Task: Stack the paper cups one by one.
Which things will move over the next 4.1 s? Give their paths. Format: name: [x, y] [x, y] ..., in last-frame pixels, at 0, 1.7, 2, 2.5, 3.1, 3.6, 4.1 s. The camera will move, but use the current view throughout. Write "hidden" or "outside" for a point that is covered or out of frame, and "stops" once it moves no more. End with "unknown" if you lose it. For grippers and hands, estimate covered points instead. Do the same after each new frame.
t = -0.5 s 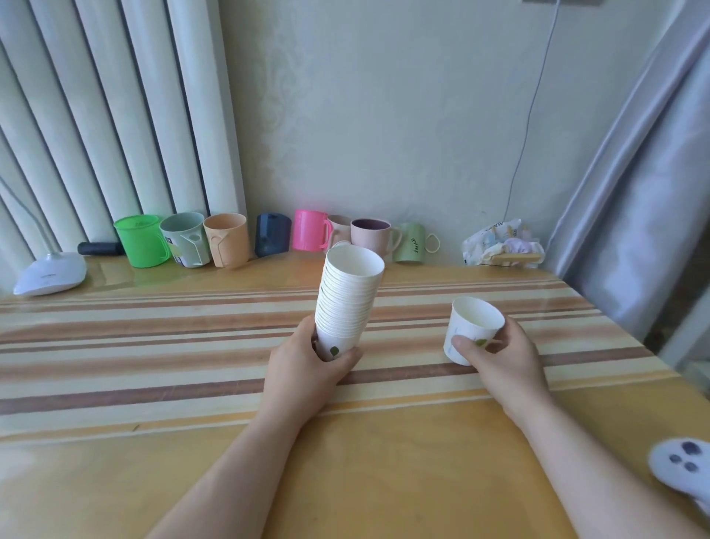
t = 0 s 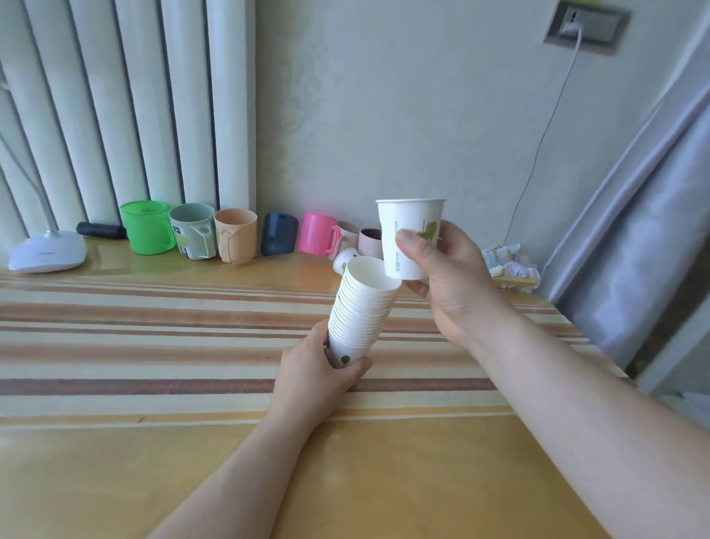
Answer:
stack of white paper cups: [359, 311] hidden [167, 385] [235, 335] [240, 340] [239, 343] [247, 348]
white paper cup with green leaves: [345, 261] hidden [360, 305] [381, 333] [397, 359] [277, 225] [241, 306]

